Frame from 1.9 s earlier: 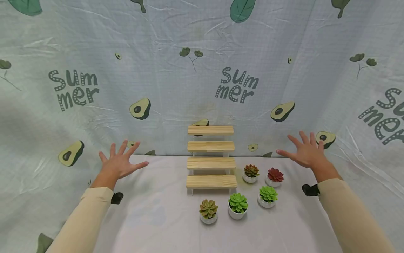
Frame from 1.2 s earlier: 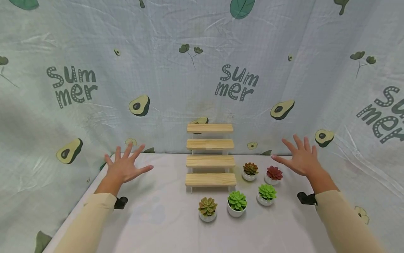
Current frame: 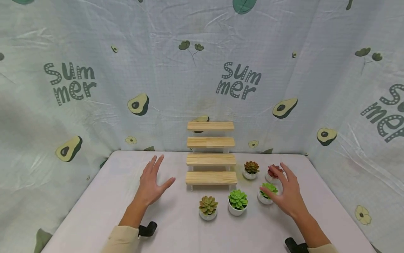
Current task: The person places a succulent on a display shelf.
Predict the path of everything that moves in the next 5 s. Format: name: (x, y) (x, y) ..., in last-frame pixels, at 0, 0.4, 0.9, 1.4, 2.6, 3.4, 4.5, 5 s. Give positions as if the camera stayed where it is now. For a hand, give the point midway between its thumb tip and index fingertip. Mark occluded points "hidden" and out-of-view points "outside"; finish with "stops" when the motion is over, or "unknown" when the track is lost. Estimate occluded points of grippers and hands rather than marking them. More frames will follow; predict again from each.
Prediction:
small bright green succulent in white pot: (268, 193) (268, 193) (268, 193) (268, 192) (268, 192) (264, 190) (244, 157) (232, 143)
left hand: (166, 167) (173, 171) (182, 172) (186, 173) stops
right hand: (263, 178) (263, 183) (262, 185) (264, 189) (262, 192) (258, 191) (239, 158) (228, 144)

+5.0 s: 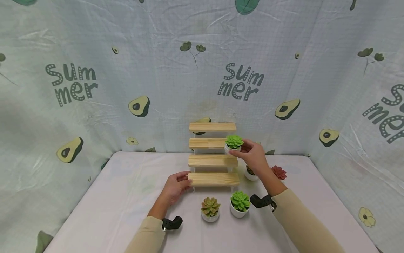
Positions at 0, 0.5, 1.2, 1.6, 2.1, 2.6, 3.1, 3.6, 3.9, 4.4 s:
small bright green succulent in white pot: (234, 144) (224, 133) (216, 122) (213, 119) (205, 117) stops
right hand: (230, 145) (220, 134) (213, 123) (209, 121) (201, 120) (199, 122) (206, 121) (222, 128) (234, 136) (251, 153)

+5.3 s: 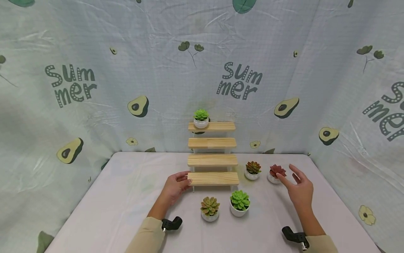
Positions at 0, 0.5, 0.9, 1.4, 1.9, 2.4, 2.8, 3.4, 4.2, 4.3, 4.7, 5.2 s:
red succulent in white pot: (276, 174) (276, 174) (277, 174) (277, 174) (277, 174) (277, 174) (276, 174) (272, 167) (260, 155) (257, 154) (249, 149) (241, 139)
right hand: (281, 169) (277, 171) (273, 173) (272, 174) (273, 174) (273, 174) (271, 175) (268, 168) (256, 156) (254, 155) (245, 150) (237, 140)

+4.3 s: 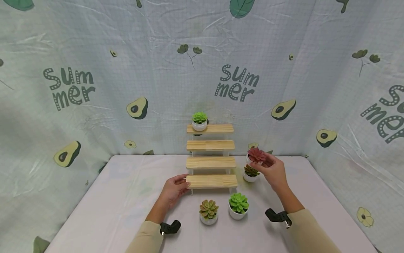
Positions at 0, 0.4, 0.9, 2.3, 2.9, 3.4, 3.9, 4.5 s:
red succulent in white pot: (256, 157) (247, 151) (240, 142) (223, 119) stops
right hand: (252, 157) (243, 152) (235, 143) (219, 120) (218, 121) (218, 121) (220, 122) (230, 132)

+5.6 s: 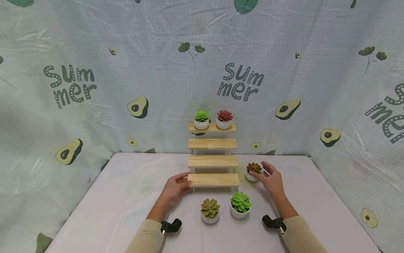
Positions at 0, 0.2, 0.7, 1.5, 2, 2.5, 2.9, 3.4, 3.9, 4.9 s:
dark orange-brown succulent in white pot: (253, 171) (253, 171) (254, 172) (253, 172) (253, 172) (253, 172) (253, 171) (250, 162) (244, 154) (215, 139)
right hand: (254, 167) (253, 169) (252, 172) (252, 172) (251, 172) (252, 172) (251, 171) (247, 163) (241, 155) (212, 140)

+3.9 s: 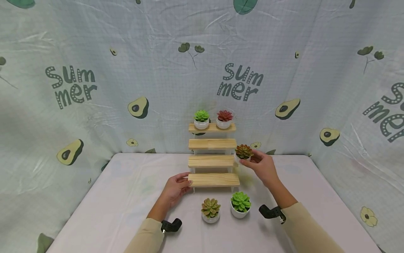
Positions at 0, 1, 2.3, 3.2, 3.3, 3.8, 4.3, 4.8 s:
dark orange-brown succulent in white pot: (244, 154) (215, 139) (202, 137) stops
right hand: (241, 155) (212, 140) (201, 137) (229, 163) (232, 168) (236, 193) (236, 199) (237, 201)

